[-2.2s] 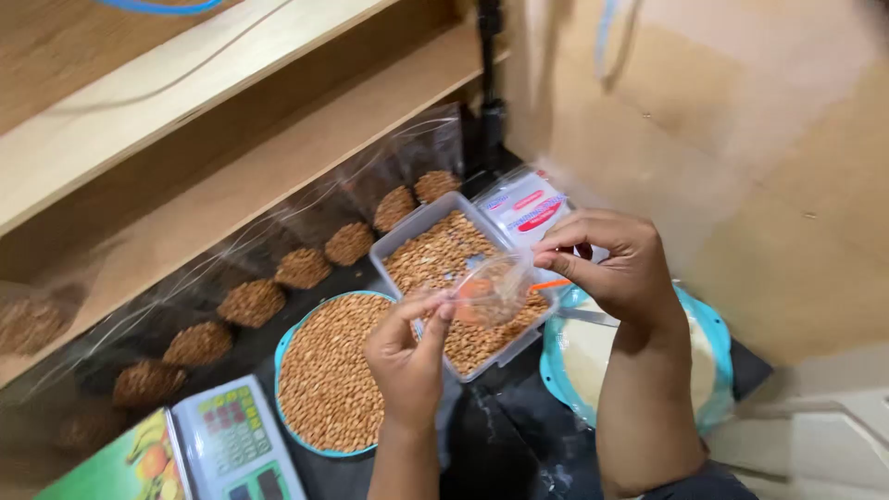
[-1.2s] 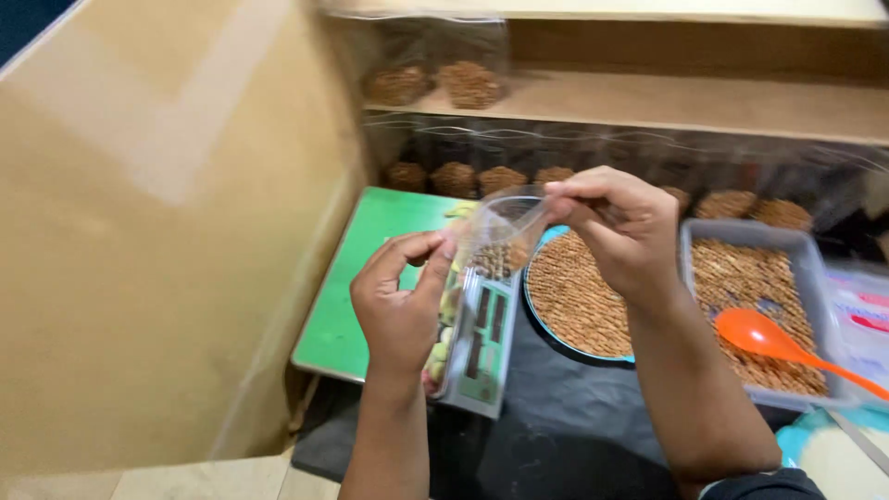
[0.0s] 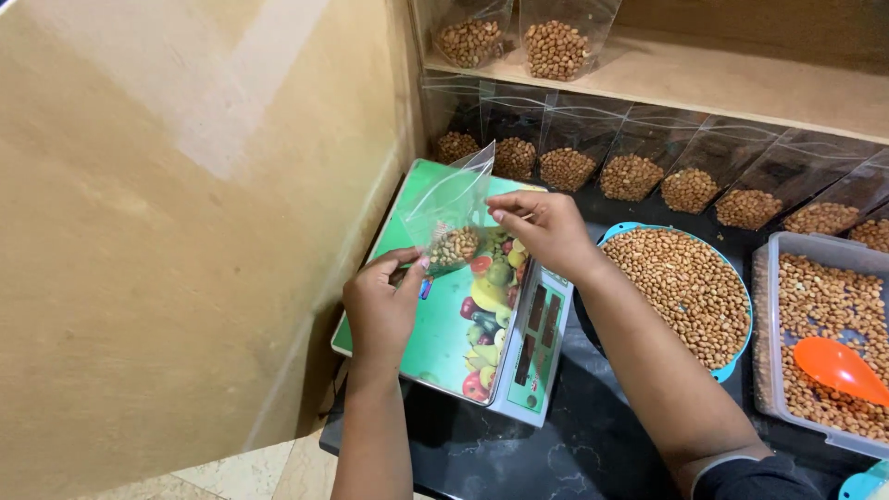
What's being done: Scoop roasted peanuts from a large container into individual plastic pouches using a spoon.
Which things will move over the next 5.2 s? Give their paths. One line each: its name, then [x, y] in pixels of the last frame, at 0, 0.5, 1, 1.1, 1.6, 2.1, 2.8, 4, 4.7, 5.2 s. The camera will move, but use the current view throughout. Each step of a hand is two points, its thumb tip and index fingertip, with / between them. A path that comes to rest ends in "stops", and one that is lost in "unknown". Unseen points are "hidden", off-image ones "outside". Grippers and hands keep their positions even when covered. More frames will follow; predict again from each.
left hand: [423, 261]/[420, 251] [427, 261]/[421, 256] [412, 245]/[403, 232] [409, 242]/[402, 233] [402, 226]/[396, 214] [394, 234]/[377, 207] [672, 411]/[659, 323] [683, 390]/[661, 335] [689, 389]/[663, 333] [685, 391]/[667, 339]
right hand: [496, 218]/[489, 205] [489, 231]/[485, 225] [502, 210]/[491, 197] [500, 208]/[491, 198] [508, 188]/[498, 172] [500, 194]/[493, 160] [700, 358]/[726, 320] [768, 418]/[797, 381] [763, 412]/[787, 370] [697, 380]/[706, 338]

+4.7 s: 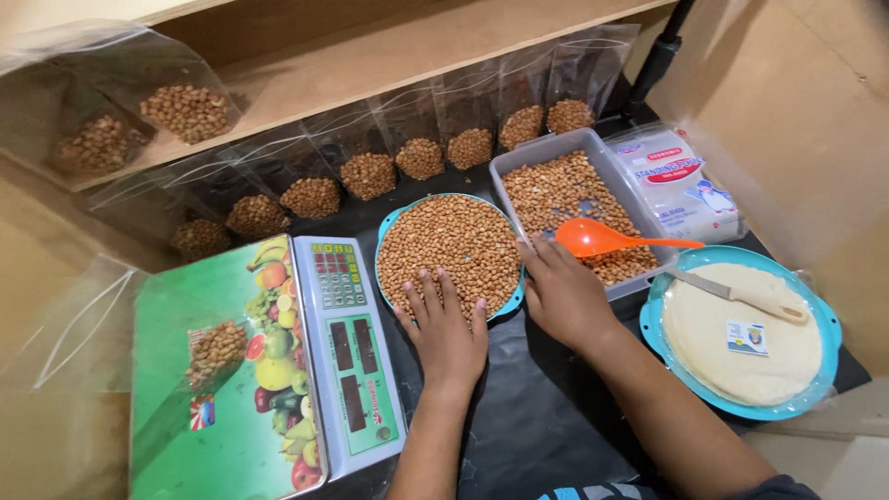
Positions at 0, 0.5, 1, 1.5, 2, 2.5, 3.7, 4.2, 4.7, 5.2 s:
right hand: [528, 284]/[522, 241] [487, 288]/[475, 250] [491, 306]/[469, 263] [499, 312]/[468, 262] [494, 315]/[466, 263] [496, 316]/[460, 249] [498, 315]/[464, 249] stops

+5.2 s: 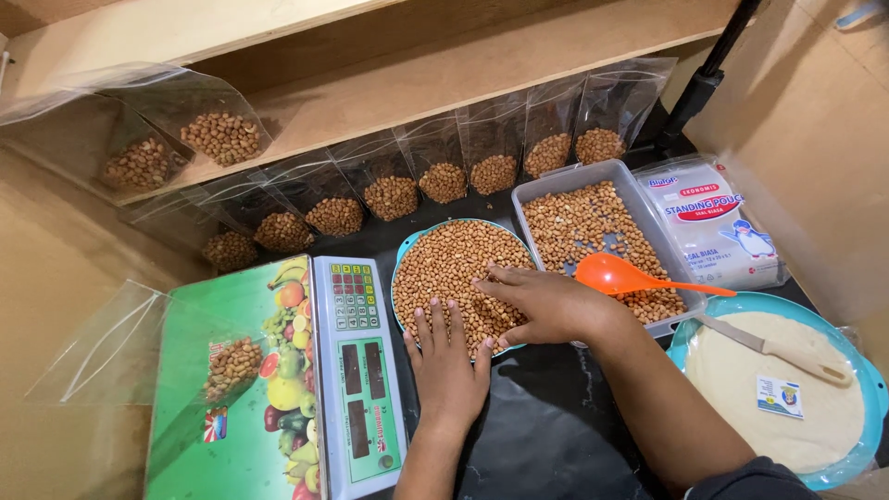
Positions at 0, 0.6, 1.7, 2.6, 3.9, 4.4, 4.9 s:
left hand: [488, 342]/[448, 304] [489, 341]/[448, 305] [487, 338]/[452, 301] [484, 336]/[453, 299] [489, 336]/[457, 299] [578, 310]/[554, 245] [650, 323]/[609, 240]
right hand: [505, 347]/[477, 280] [503, 347]/[477, 280] [490, 316]/[480, 249] [482, 306]/[483, 250] [486, 301]/[486, 251] [584, 308]/[589, 240] [723, 297]/[756, 229]

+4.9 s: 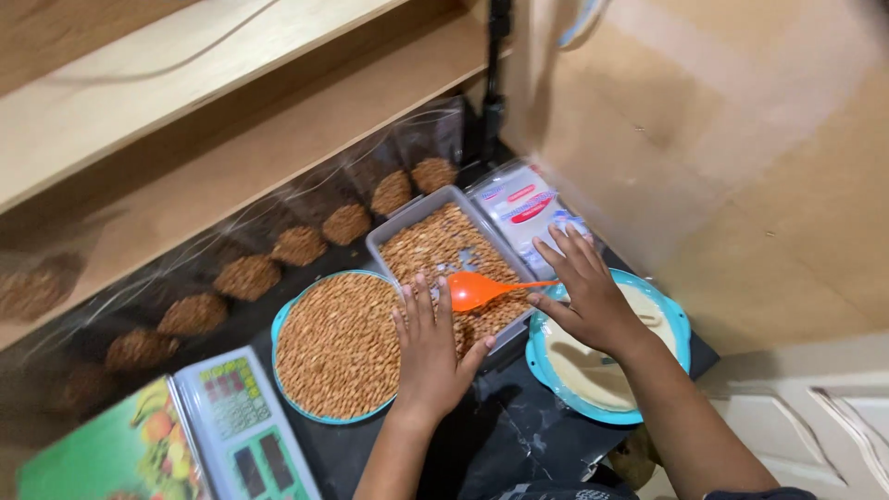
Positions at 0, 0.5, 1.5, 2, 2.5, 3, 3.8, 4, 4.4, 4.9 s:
clear zip pouch with peanuts: outside outside outside outside [353, 366] [401, 336] [381, 354] [382, 337] [368, 307] [370, 311]
left hand: [490, 338]/[437, 280] outside outside outside [347, 453]/[320, 397] [410, 438]/[335, 382] [443, 380]/[335, 331] [439, 369]/[342, 317] [425, 333]/[334, 273] [381, 334]/[313, 267]
right hand: [533, 300]/[536, 240] [334, 394]/[298, 324] outside outside [357, 349]/[361, 349] [436, 321]/[436, 321] [425, 404]/[418, 389] [442, 394]/[433, 370] [517, 310]/[513, 275] [502, 302]/[498, 270]

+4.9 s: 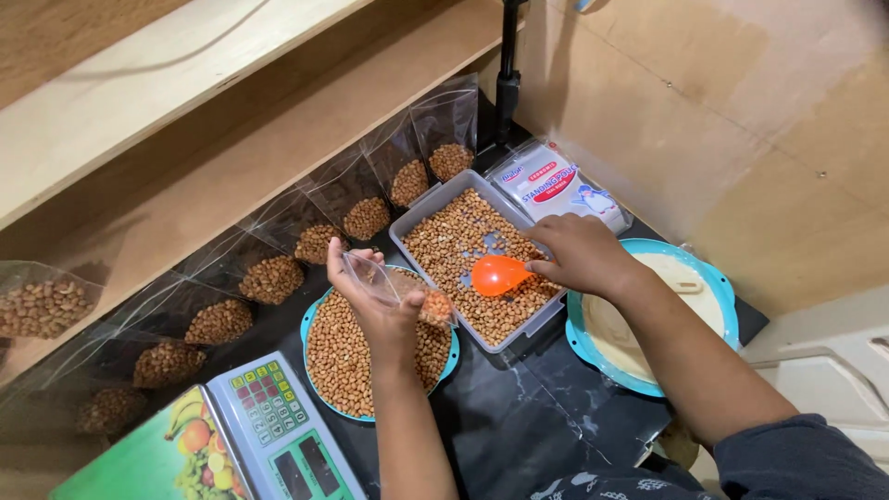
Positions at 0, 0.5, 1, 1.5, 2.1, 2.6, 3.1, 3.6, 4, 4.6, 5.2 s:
clear zip pouch with peanuts: [396, 287] [381, 276] [380, 281] [375, 283] [373, 282] [372, 290] [378, 287] [375, 286] [374, 287] [378, 285] [380, 283]
orange plastic spoon: [507, 274] [504, 272] [499, 265] [484, 246] [478, 217] [470, 217] [457, 242] [444, 253] [445, 248] [455, 234] [451, 248]
left hand: [419, 297]/[336, 240] [435, 281]/[342, 234] [435, 293]/[333, 233] [438, 295]/[329, 237] [428, 289]/[340, 240] [428, 300]/[332, 251] [441, 304]/[332, 243] [436, 302]/[335, 245] [434, 300]/[331, 247] [437, 301]/[334, 244] [441, 304]/[332, 242]
right hand: [533, 268]/[526, 237] [537, 280]/[526, 252] [538, 269]/[531, 260] [520, 254]/[512, 242] [507, 226]/[506, 213] [505, 223]/[500, 208] [489, 240]/[477, 228] [472, 251]/[462, 241] [474, 249]/[464, 237] [486, 236]/[476, 224] [484, 245]/[471, 236]

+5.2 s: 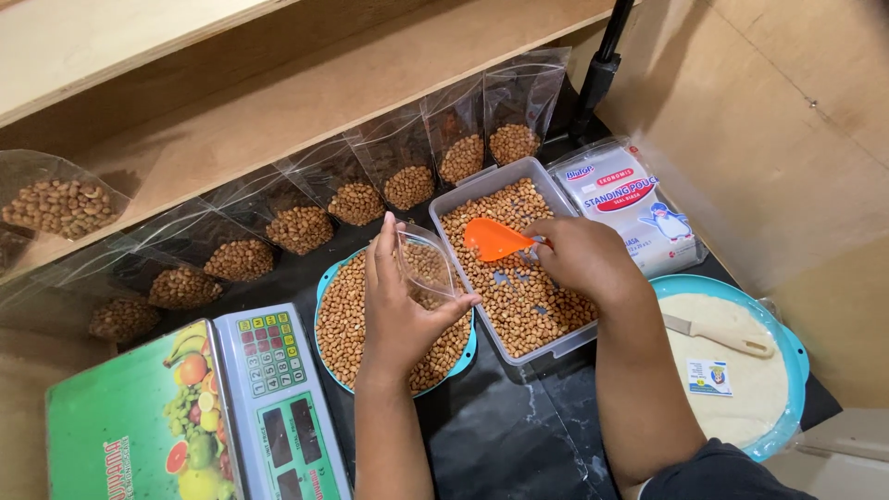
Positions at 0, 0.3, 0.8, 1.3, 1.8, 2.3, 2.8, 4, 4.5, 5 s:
clear zip pouch with peanuts: [425, 265] [426, 267] [430, 269] [444, 314] [460, 301] [456, 294] [455, 296] [448, 294] [454, 292] [446, 292]
orange plastic spoon: [500, 240] [498, 241] [503, 245] [511, 248] [511, 253] [511, 251] [513, 250] [550, 256] [540, 255] [520, 237]
left hand: [483, 302]/[386, 211] [484, 302]/[388, 213] [488, 301]/[384, 213] [507, 343]/[402, 277] [516, 330]/[429, 251] [505, 332]/[426, 245] [503, 334]/[426, 245] [498, 334]/[421, 244] [502, 333]/[427, 241] [497, 333]/[416, 244]
right hand: [541, 248]/[529, 234] [539, 249]/[527, 234] [537, 254]/[527, 238] [548, 263]/[541, 249] [541, 270]/[541, 254] [542, 267]/[541, 252] [547, 263]/[545, 253] [591, 274]/[585, 260] [585, 272]/[578, 258] [558, 253]/[556, 242]

